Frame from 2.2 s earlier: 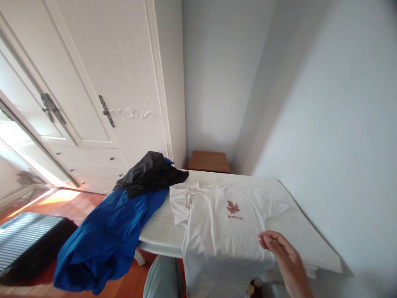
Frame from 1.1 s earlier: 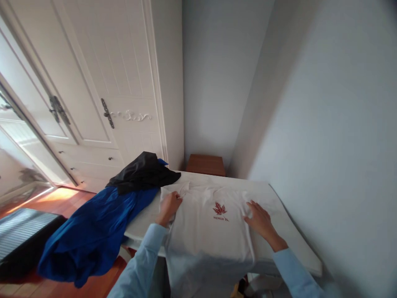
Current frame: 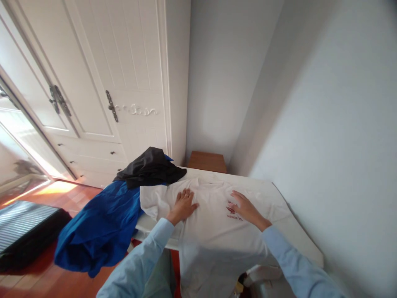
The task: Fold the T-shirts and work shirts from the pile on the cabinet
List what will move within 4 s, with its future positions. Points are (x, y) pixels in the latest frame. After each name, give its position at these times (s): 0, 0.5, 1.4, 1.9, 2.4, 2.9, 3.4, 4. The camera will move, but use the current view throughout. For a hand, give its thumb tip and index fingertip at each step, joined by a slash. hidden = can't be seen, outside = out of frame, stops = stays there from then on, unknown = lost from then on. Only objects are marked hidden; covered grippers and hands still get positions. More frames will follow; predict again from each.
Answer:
white T-shirt with red leaf print: (217, 228) (217, 222) (220, 219) (221, 224) (220, 226) (215, 218) (215, 218) (214, 223)
left hand: (197, 204)/(193, 193) (198, 197)/(193, 185) (192, 194)/(192, 185) (189, 214)/(192, 209) (181, 211)/(179, 206) (236, 259)/(232, 253) (230, 277)/(225, 285) (185, 246)/(189, 247)
right hand: (231, 203)/(229, 195) (233, 188)/(234, 182) (235, 187)/(234, 181) (222, 236)/(219, 217) (238, 232)/(233, 220) (253, 219)/(242, 208) (236, 232)/(225, 229) (238, 251)/(236, 246)

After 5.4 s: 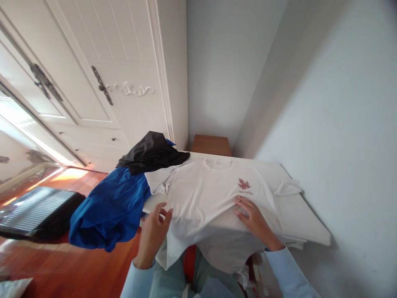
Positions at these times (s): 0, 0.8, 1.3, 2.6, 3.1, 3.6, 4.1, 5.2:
white T-shirt with red leaf print: (216, 205) (224, 205) (225, 205) (217, 207) (212, 202) stops
black garment: (152, 152) (152, 152) (152, 152) (152, 152) (152, 152) (143, 146) (140, 150) (143, 152)
left hand: (170, 209)/(167, 205) (210, 176)/(205, 167) (210, 177)/(205, 167) (158, 152)/(160, 148) (171, 160)/(168, 158) (177, 150)/(169, 137) (163, 152)/(159, 142) (204, 177)/(203, 166)
right hand: (236, 211)/(234, 201) (274, 196)/(276, 191) (277, 197)/(276, 190) (230, 179)/(231, 172) (230, 179)/(231, 173) (230, 180)/(231, 173) (230, 180)/(231, 173) (227, 170)/(229, 164)

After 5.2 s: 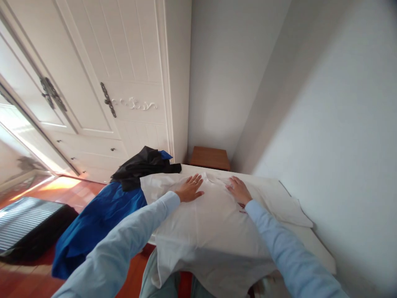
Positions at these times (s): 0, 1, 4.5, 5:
left hand: (204, 193)/(203, 181) (212, 187)/(210, 178) (227, 206)/(226, 197) (227, 206)/(226, 196)
right hand: (228, 186)/(229, 179) (234, 185)/(234, 176) outside (306, 220)/(311, 224)

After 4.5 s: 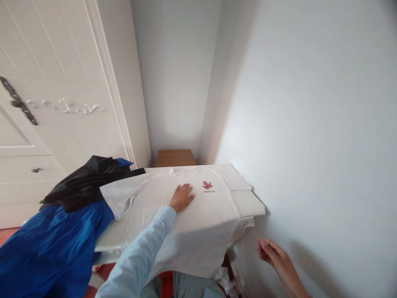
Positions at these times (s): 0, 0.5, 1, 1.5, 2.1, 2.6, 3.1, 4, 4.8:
white T-shirt with red leaf print: (189, 215) (191, 215) (189, 214) (188, 217) (188, 218) (188, 219) (188, 221) (189, 206) (182, 210)
left hand: (194, 196)/(193, 189) (194, 196)/(193, 188) (193, 196)/(193, 189) (194, 196)/(193, 189) (195, 196)/(194, 189) (195, 197)/(194, 189) (196, 199)/(194, 189) (216, 209)/(217, 199) (213, 210)/(213, 200)
right hand: (259, 243)/(256, 243) (248, 187)/(250, 189) (238, 173)/(239, 178) (213, 191)/(212, 187) (217, 188)/(214, 185) (212, 175)/(203, 169) (215, 170)/(210, 170) (223, 190)/(219, 184) (209, 179)/(210, 173)

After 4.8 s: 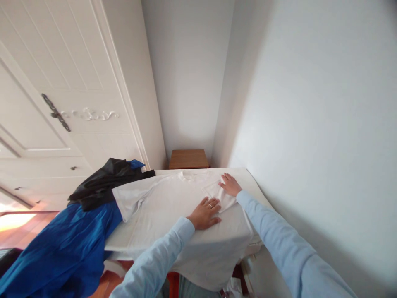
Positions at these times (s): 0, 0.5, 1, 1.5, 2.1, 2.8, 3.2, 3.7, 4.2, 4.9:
white T-shirt with red leaf print: (188, 215) (185, 216) (187, 217) (187, 216) (187, 215) (191, 224) (186, 225) (185, 224) (187, 224) (181, 224)
left hand: (220, 221)/(222, 208) (221, 222)/(221, 208) (221, 221)/(216, 199) (221, 220)/(217, 201) (221, 220)/(216, 199) (169, 193)/(168, 184) (123, 189)/(124, 190) (141, 167)/(141, 168) (157, 169)/(158, 173) (145, 206)/(149, 201)

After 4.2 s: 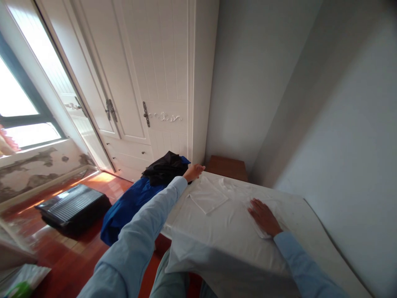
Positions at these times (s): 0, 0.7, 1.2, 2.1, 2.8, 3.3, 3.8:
white T-shirt with red leaf print: (225, 229) (216, 227) (215, 229) (218, 228) (225, 231) (229, 229) (229, 229)
left hand: (205, 168)/(204, 172) (189, 197)/(192, 194) (187, 198)/(190, 197) (197, 204)/(197, 195) (207, 214)/(208, 201) (205, 205)/(206, 198) (176, 231)/(177, 229)
right hand: (251, 210)/(250, 202) (203, 179)/(205, 175) (201, 176)/(203, 173) (199, 184)/(199, 177) (210, 203)/(211, 193) outside outside

